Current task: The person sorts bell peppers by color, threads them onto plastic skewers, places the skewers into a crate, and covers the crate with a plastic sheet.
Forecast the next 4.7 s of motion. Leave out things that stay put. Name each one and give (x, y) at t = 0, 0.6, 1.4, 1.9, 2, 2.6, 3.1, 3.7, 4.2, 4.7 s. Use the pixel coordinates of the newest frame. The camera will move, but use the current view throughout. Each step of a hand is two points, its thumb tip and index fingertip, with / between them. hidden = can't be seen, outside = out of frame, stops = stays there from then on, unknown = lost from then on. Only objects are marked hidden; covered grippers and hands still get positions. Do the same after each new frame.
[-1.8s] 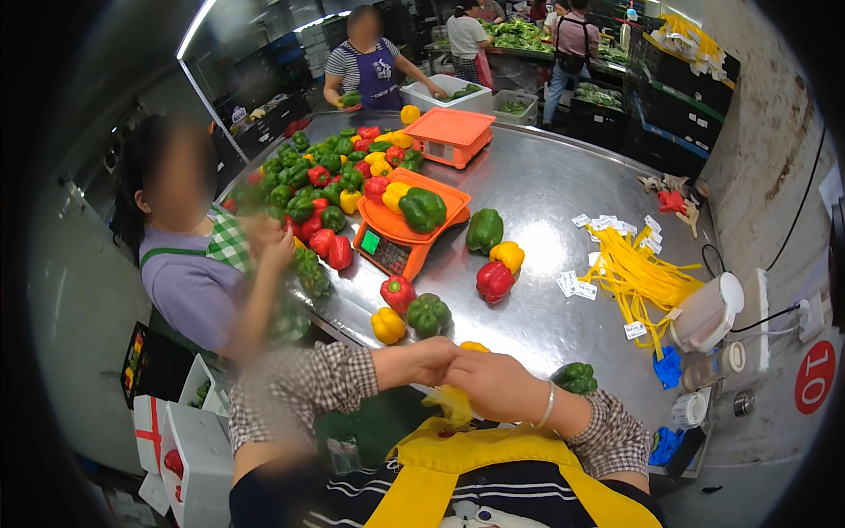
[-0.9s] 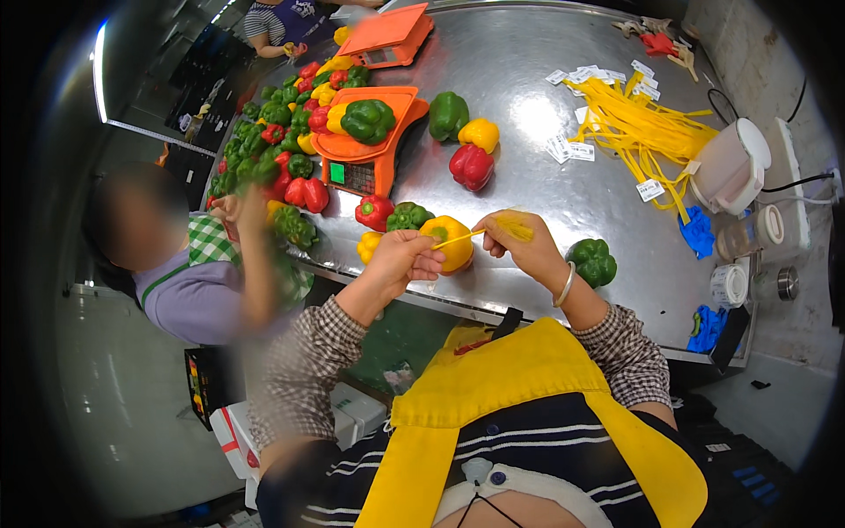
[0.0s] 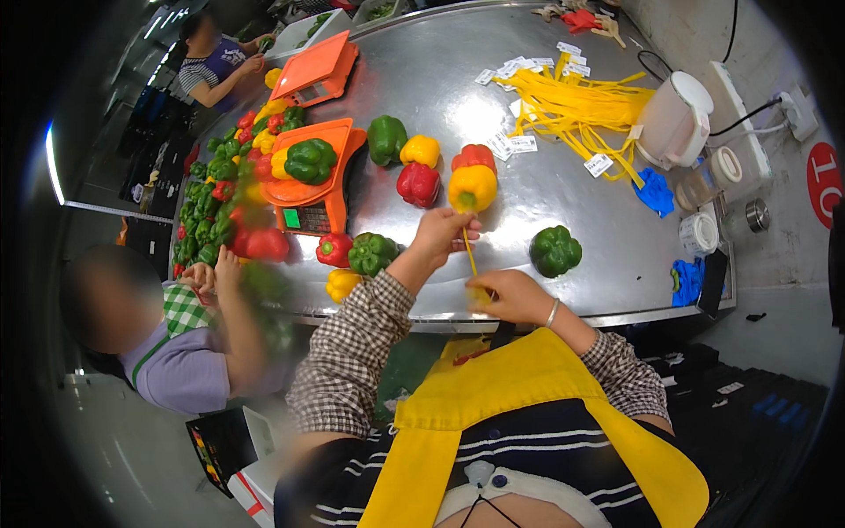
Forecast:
yellow mesh bag with red and yellow peppers: (473, 185) (482, 204) (474, 188) (471, 189) (474, 189) (480, 204) (481, 215) (488, 210) (487, 210) (481, 212)
green bell pepper: (554, 251) (554, 251) (554, 251) (554, 251) (554, 251) (554, 251) (554, 251) (547, 247) (470, 363) (486, 296)
left hand: (470, 213)/(474, 217) (480, 303)/(482, 301) (500, 290)/(496, 282) (497, 273)/(493, 269) (470, 255)/(469, 255) (471, 242)/(471, 244) (500, 247)/(499, 245) (518, 233)/(510, 234) (515, 238)/(507, 237) (506, 245)/(505, 240)
right hand: (475, 308)/(474, 291) (492, 225)/(490, 238) (506, 271)/(507, 268) (511, 267)/(513, 275) (509, 275)/(513, 278) (509, 243)/(512, 253) (511, 244)/(511, 247) (567, 263)/(549, 227) (502, 383)/(459, 320) (515, 302)/(487, 272)

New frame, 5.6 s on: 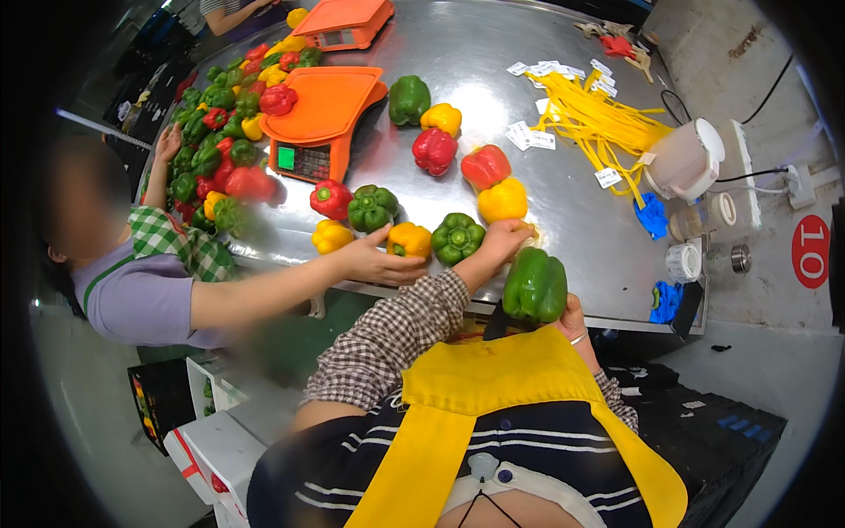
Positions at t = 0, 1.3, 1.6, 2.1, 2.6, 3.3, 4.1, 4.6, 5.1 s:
yellow mesh bag with red and yellow peppers: (500, 197) (502, 201) (504, 198) (503, 202) (503, 205) (498, 175) (524, 236) (527, 229) (567, 220)
green bell pepper: (535, 285) (524, 265) (524, 255) (521, 247) (519, 251) (522, 182) (531, 199) (539, 194) (579, 194)
left hand: (533, 230)/(535, 237) (506, 238)/(506, 235) (516, 236)/(515, 229) (526, 310)/(534, 294) (533, 277)/(531, 288) (562, 218)/(548, 224) (553, 160)/(552, 153) (545, 181)/(556, 118) (529, 229)/(532, 207)
right hand: (572, 289)/(540, 269) (548, 251)/(542, 238) (515, 272)/(548, 238) (515, 271)/(558, 233) (545, 284)/(548, 283) (539, 219)/(537, 191) (578, 144)/(568, 124) (558, 145)/(552, 166) (598, 160)/(599, 182)

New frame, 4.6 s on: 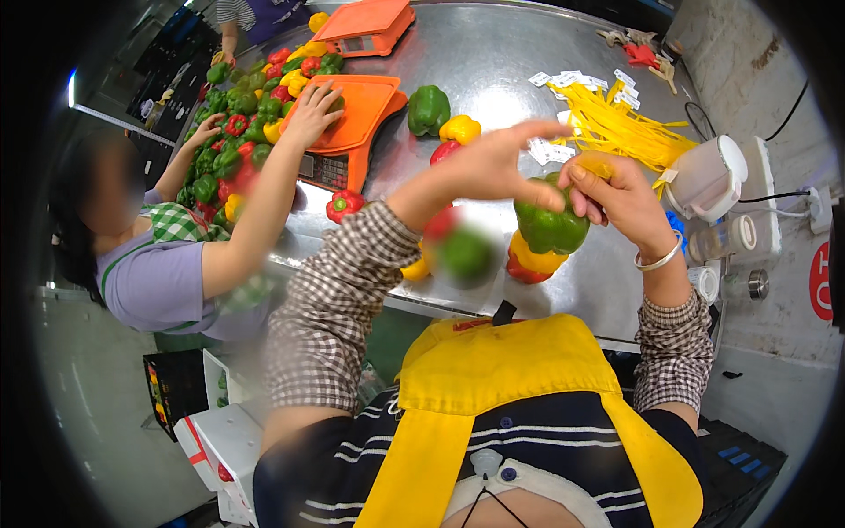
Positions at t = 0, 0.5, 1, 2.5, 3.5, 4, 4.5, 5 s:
yellow mesh bag with red and yellow peppers: (537, 253) (576, 249) (573, 261) (557, 268) (594, 286) (572, 276) (557, 277) (559, 260)
green bell pepper: (552, 218) (592, 222) (589, 229) (554, 230) (598, 239) (586, 250) (560, 238) (553, 227)
left hand: (558, 205)/(572, 139) (538, 255)/(542, 232) (597, 181)/(586, 196) (539, 205)/(528, 199) (555, 339)/(583, 307) (597, 218)/(572, 230) (554, 223)/(550, 232) (526, 204)/(529, 196)
right hand: (572, 169)/(566, 189) (611, 188)/(612, 210) (612, 179)/(613, 197) (570, 213)/(568, 214) (609, 181)/(632, 180) (626, 224)/(636, 223) (581, 239)/(592, 238) (562, 200)/(564, 194)

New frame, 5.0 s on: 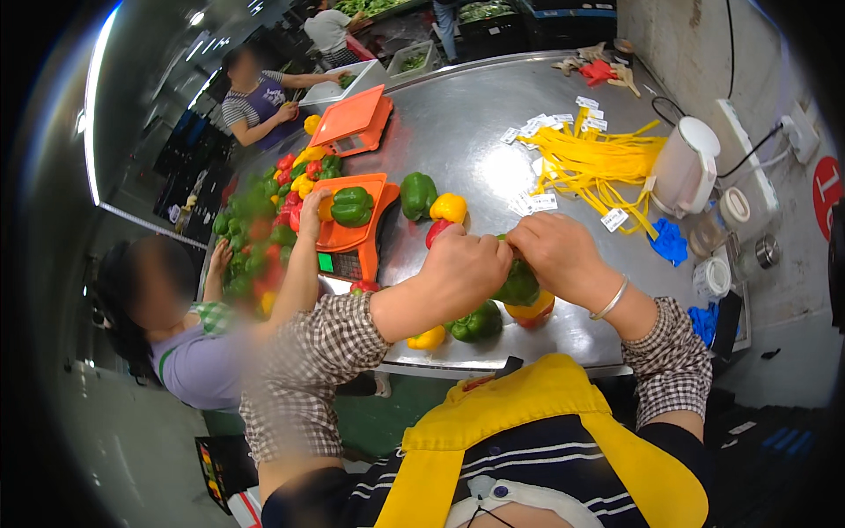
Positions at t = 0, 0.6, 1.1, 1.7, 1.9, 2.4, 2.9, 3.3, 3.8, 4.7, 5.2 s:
yellow mesh bag with red and yellow peppers: (529, 306) (554, 305) (560, 318) (547, 309) (543, 312) (541, 311) (539, 307) (538, 305) (536, 298) (540, 275) (673, 300)
green bell pepper: (518, 279) (542, 292) (559, 298) (531, 284) (525, 287) (525, 288) (524, 279) (527, 277) (530, 271) (540, 225) (656, 253)
left hand: (488, 266)/(489, 258) (489, 293)/(492, 283) (512, 281)/(526, 272) (506, 248)/(507, 257) (499, 250)/(498, 255) (502, 252)/(503, 258) (508, 243)/(505, 248) (511, 245)/(512, 235) (516, 241)/(517, 235) (502, 194)/(503, 182) (425, 310)/(422, 299)
right hand: (520, 253)/(519, 247) (516, 259)/(513, 248) (529, 257)/(524, 237) (521, 261)/(519, 244) (517, 261)/(512, 252) (526, 260)/(519, 253) (523, 251)/(525, 245) (518, 232)/(522, 226) (516, 220)/(519, 213) (538, 252)/(554, 203) (657, 264)/(664, 237)

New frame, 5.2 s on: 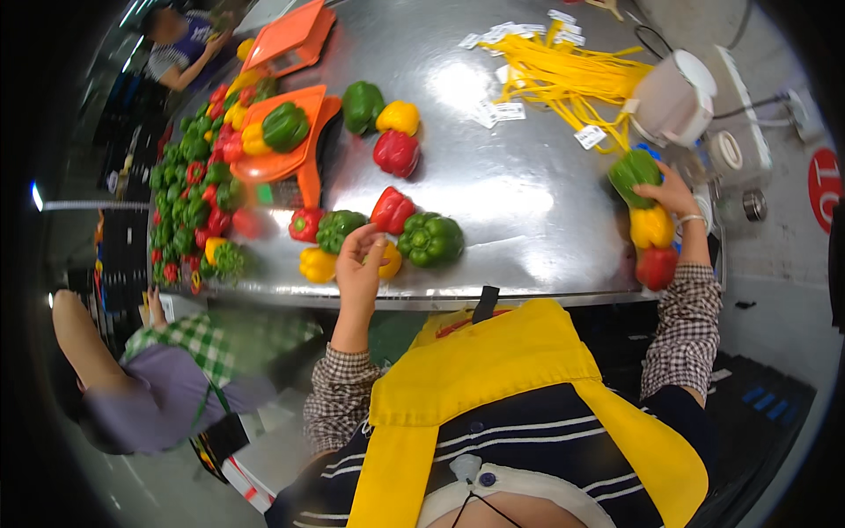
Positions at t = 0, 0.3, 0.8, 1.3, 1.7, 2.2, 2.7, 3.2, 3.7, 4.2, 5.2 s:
green bell pepper: (430, 239) (430, 239) (441, 230) (541, 159) (522, 139) stops
yellow bell pepper: (388, 260) (388, 260) (375, 263) (458, 229) (457, 229) (463, 208) stops
red bell pepper: (392, 210) (392, 210) (392, 210) (392, 210) (392, 210) (404, 216) (435, 215) (430, 232) (431, 244) (422, 244) (422, 244)
yellow mesh bag with white label: hidden hidden hidden hidden hidden hidden hidden (502, 103) (551, 22) (481, 171) (485, 292)
left hand: (376, 239)/(371, 226) (386, 281)/(355, 245) (399, 274)/(357, 254) (435, 213)/(470, 222) (444, 220)/(459, 237) (408, 234)/(392, 193) (432, 230)/(433, 196) (435, 248)/(433, 209) (440, 235)/(415, 200) (485, 227)/(465, 181) (458, 284)/(436, 251)
right hand: (635, 188)/(642, 161) (582, 199)/(588, 149) (448, 237)/(448, 196) (539, 181)/(518, 148) (475, 238)/(454, 204) (469, 227)/(482, 198) (554, 110)/(555, 109) (503, 94)/(498, 94) outside (513, 145)/(514, 145) (458, 283)/(452, 271)

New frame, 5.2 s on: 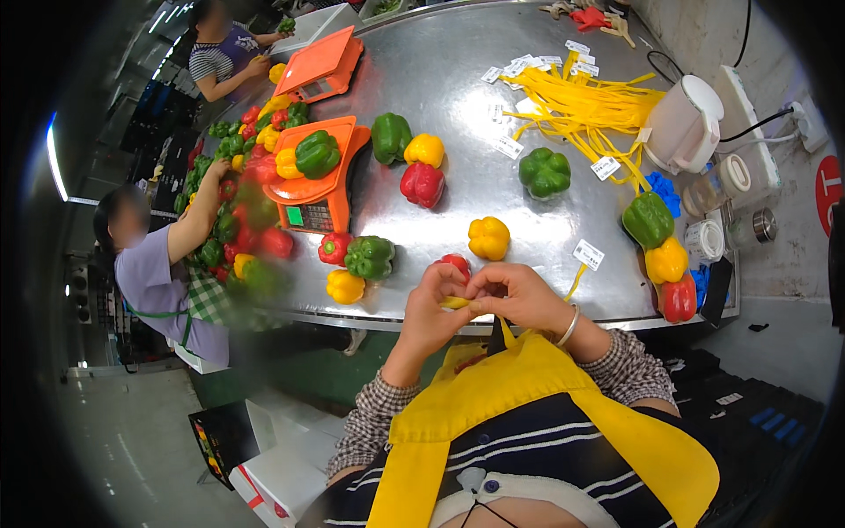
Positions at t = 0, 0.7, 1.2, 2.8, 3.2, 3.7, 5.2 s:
yellow bell pepper: (488, 238) (488, 238) (488, 238) (488, 238) (488, 238) (477, 227) (537, 198)
red bell pepper: (453, 267) (453, 267) (453, 267) (454, 271) (456, 273) (482, 235) (495, 195)
yellow mesh bag with white label: (502, 317) (469, 289) (451, 290) (456, 275) (456, 272) (482, 233) (515, 195)
left hand: (477, 308)/(458, 277) (441, 279)/(440, 279) (424, 279)/(422, 281) (433, 247)/(430, 252) (437, 260)/(433, 256) (460, 223)/(456, 217) (507, 158)/(518, 161)
right hand: (476, 307)/(471, 296) (472, 282)/(466, 280) (482, 257)/(469, 265) (474, 261)/(478, 274) (476, 257)/(476, 273) (502, 212)/(507, 230) (567, 173)/(567, 187)

